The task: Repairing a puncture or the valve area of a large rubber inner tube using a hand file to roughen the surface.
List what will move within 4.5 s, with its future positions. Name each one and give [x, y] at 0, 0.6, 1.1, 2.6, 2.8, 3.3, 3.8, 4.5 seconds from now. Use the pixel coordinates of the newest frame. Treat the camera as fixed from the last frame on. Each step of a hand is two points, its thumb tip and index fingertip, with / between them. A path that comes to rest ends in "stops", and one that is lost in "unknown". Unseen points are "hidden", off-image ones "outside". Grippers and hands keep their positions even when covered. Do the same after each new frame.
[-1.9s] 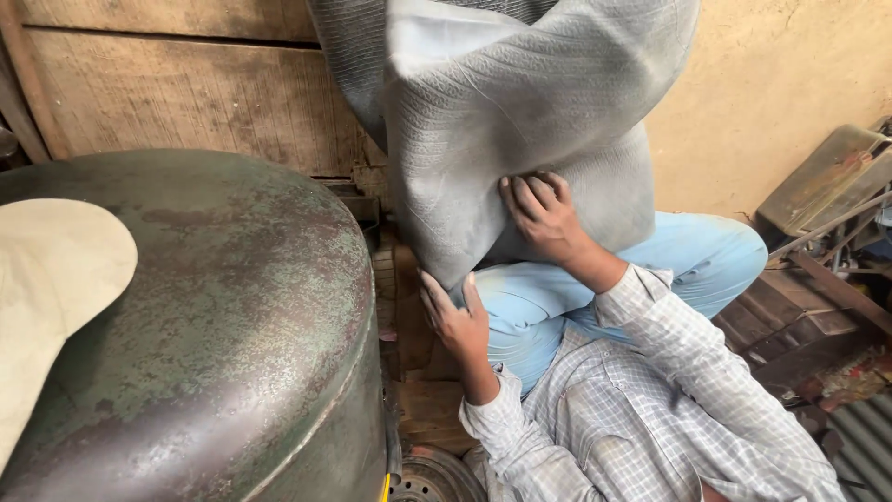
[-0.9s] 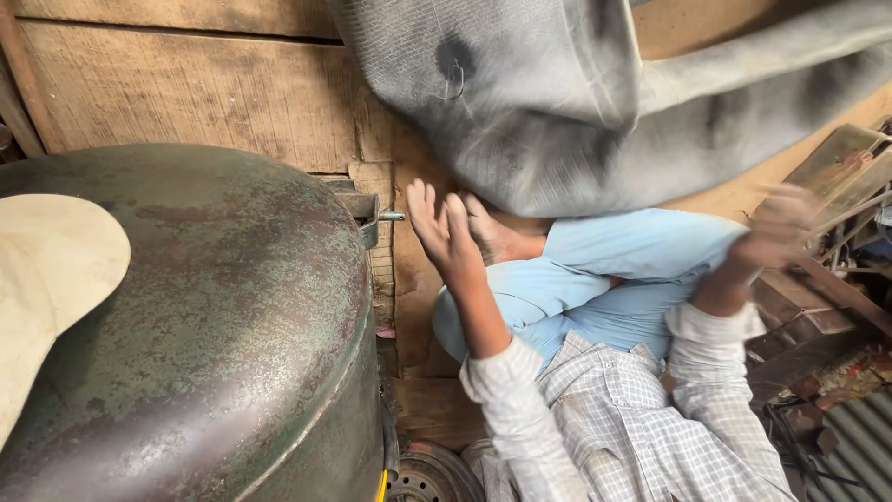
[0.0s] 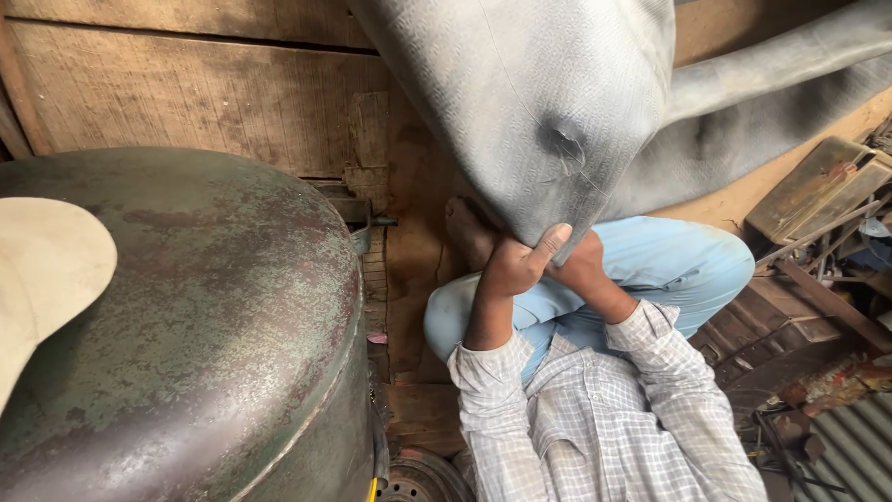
large grey rubber inner tube: [585, 98] [577, 96] [594, 134] [588, 100] [589, 100] [599, 98] [603, 104] [615, 101]
left hand: [565, 234]/[568, 220] [487, 175]/[484, 207] [556, 267]/[534, 241] [569, 264]/[572, 261] [567, 259]/[569, 259] [560, 260]/[561, 260] [565, 255]/[563, 254] [578, 263]/[578, 258]
right hand: [542, 248]/[551, 239] [553, 245]/[562, 245] [518, 222]/[525, 198] [701, 164]/[715, 137] [672, 128]/[703, 87] [653, 152]/[658, 138] [641, 168]/[656, 144] [671, 147]/[694, 115]

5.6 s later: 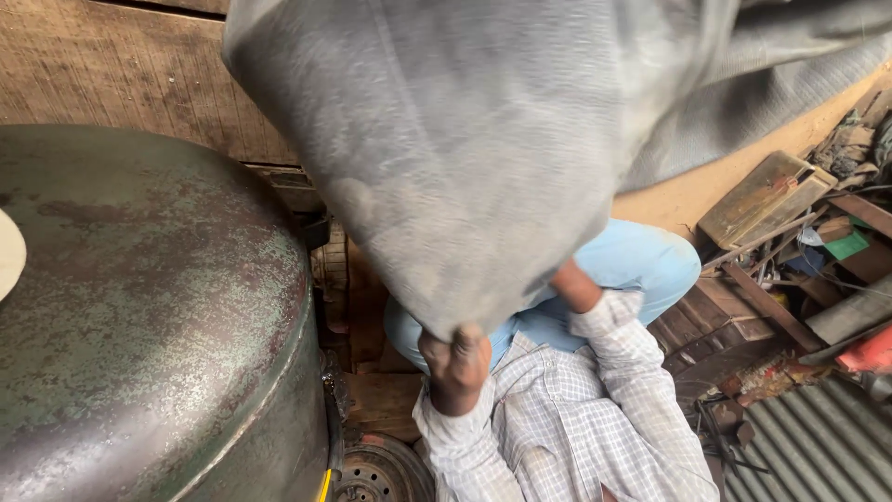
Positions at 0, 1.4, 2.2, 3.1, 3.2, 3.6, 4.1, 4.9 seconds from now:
large grey rubber inner tube: [523, 119] [531, 106] [559, 105] [555, 108] [555, 107] [556, 111] [551, 112] [558, 106]
metal hand file: [760, 241] [760, 241] [760, 241] [760, 241] [760, 241] [763, 266] [744, 323] [550, 246]
left hand: [479, 321]/[478, 316] [467, 275]/[473, 269] [540, 259]/[541, 243] [506, 266]/[502, 257] [506, 267]/[502, 257] [511, 273]/[508, 261] [500, 275]/[497, 261] [522, 273]/[524, 264]
right hand: [577, 212]/[580, 204] [485, 250]/[492, 216] [515, 241]/[518, 211] [755, 288]/[755, 275] [728, 286]/[723, 274] [759, 282]/[741, 281] [687, 334]/[656, 333] [562, 274]/[553, 274]

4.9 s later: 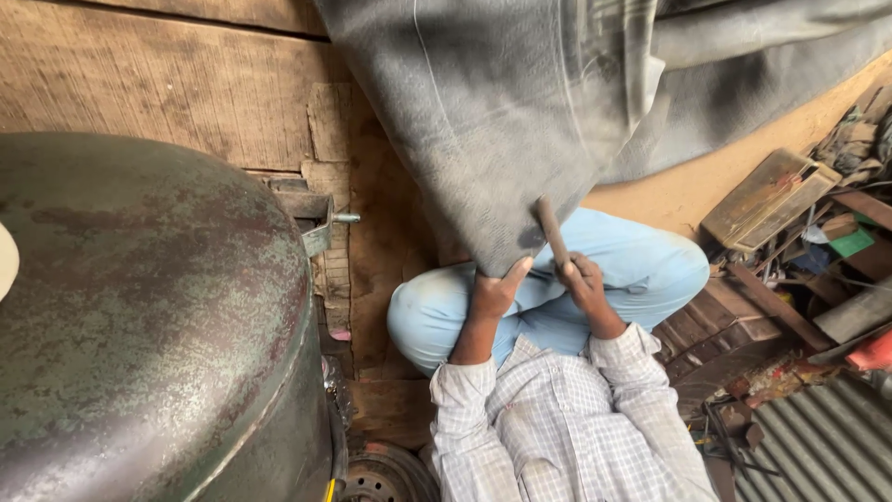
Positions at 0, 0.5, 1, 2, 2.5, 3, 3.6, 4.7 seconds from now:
large grey rubber inner tube: [557, 98] [557, 99] [556, 99] [551, 105] [551, 103] [551, 101] [555, 73] [514, 62]
metal hand file: [555, 238] [565, 262] [565, 217] [540, 212] [537, 253] [542, 262] [541, 246] [518, 262]
left hand: [527, 266]/[529, 257] [524, 271]/[527, 264] [522, 269]/[525, 259] [522, 268]/[525, 257] [521, 261]/[523, 250] [525, 260]/[527, 247] [527, 262]/[530, 250] [500, 260]/[506, 247]
right hand: [566, 268]/[557, 268] [577, 290]/[571, 278] [570, 258]/[569, 238] [552, 264]/[552, 240] [549, 286]/[549, 264] [553, 290]/[553, 269] [553, 285]/[554, 262] [533, 292]/[532, 265]

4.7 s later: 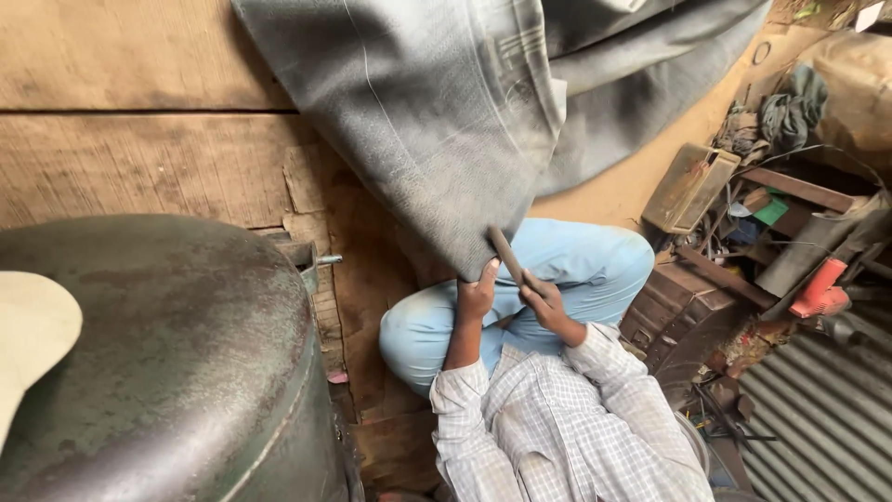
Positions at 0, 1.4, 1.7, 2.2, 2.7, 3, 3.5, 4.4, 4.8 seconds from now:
large grey rubber inner tube: [481, 100] [485, 94] [484, 92] [481, 90] [477, 87] stops
metal hand file: [509, 261] [508, 196] [511, 262] [513, 256] [509, 247] [480, 227] [493, 245] [515, 206] [659, 329]
left hand: [494, 259]/[496, 248] [489, 255]/[487, 245] [489, 254]/[492, 243] [488, 252]/[489, 243] [476, 250]/[474, 238] [476, 246]/[477, 239] [475, 248]/[475, 238] [477, 250]/[475, 236] [480, 256]/[479, 241]
right hand: [526, 285]/[521, 263] [522, 247]/[521, 225] [527, 289]/[522, 273] [528, 284]/[524, 266] [534, 274]/[528, 252] [505, 260]/[501, 238] [513, 271]/[510, 251] [536, 249]/[528, 225] [660, 332]/[682, 336]

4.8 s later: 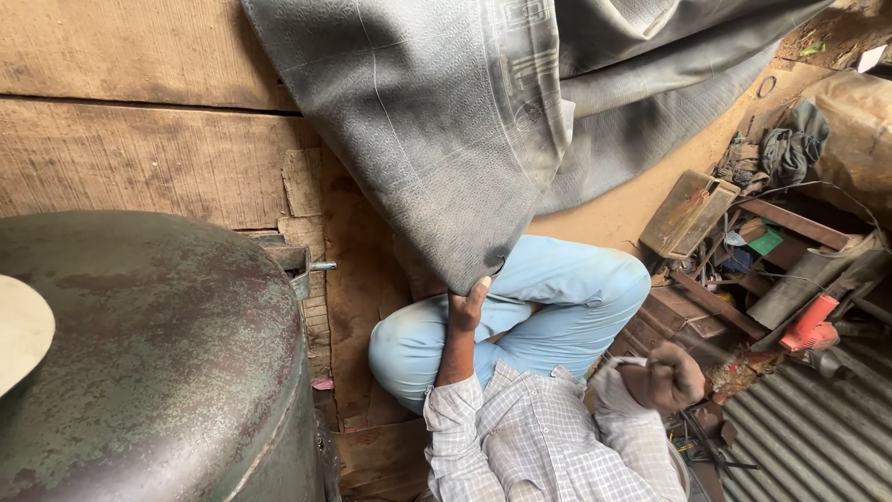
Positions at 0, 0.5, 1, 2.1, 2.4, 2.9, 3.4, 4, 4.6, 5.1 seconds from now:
metal hand file: [666, 365] [521, 245] [487, 244] [506, 251] [506, 233] [506, 204] [528, 230] [517, 238] [507, 257] [514, 273]
left hand: [485, 282]/[484, 267] [486, 271]/[477, 251] [479, 267]/[475, 256] [482, 270]/[481, 256] [481, 272]/[478, 258] [483, 276]/[478, 260] [499, 290]/[490, 280] [523, 276]/[506, 247] [500, 293]/[505, 256] [491, 292]/[500, 256]
right hand: [667, 368]/[690, 375] [541, 280]/[536, 264] [517, 276]/[512, 256] [529, 286]/[526, 266] [533, 272]/[530, 251] [530, 256]/[529, 233] [536, 266]/[524, 260] [532, 269]/[528, 248] [525, 285]/[522, 264] [531, 300]/[526, 281]

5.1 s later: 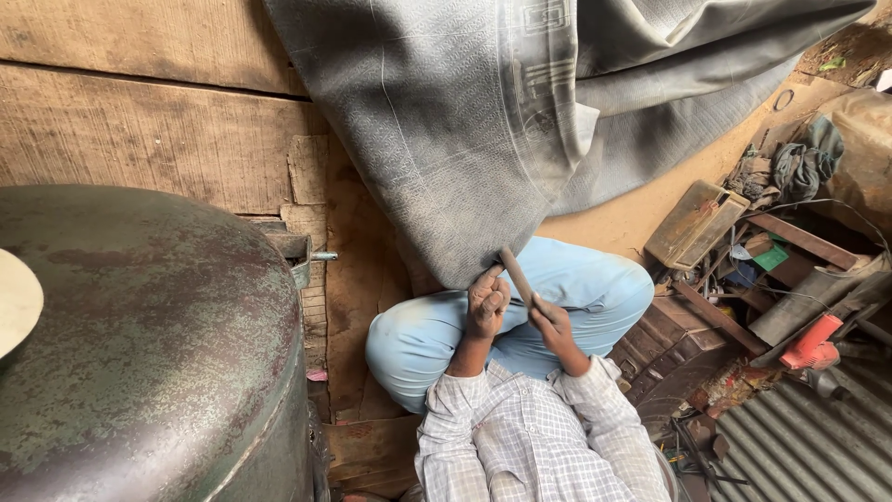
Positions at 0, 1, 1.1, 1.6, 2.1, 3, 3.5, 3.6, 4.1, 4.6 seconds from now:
metal hand file: [519, 279] [529, 256] [527, 277] [526, 262] [525, 232] [505, 249] [516, 268] [505, 238] [516, 258] [520, 274]
right hand: [533, 307]/[530, 288] [544, 285]/[542, 264] [544, 300]/[540, 282] [542, 288]/[540, 269] [536, 271]/[537, 249] [523, 284]/[522, 263] [530, 296]/[528, 277] [523, 276]/[524, 255] [527, 290]/[527, 269] [533, 300]/[532, 281]

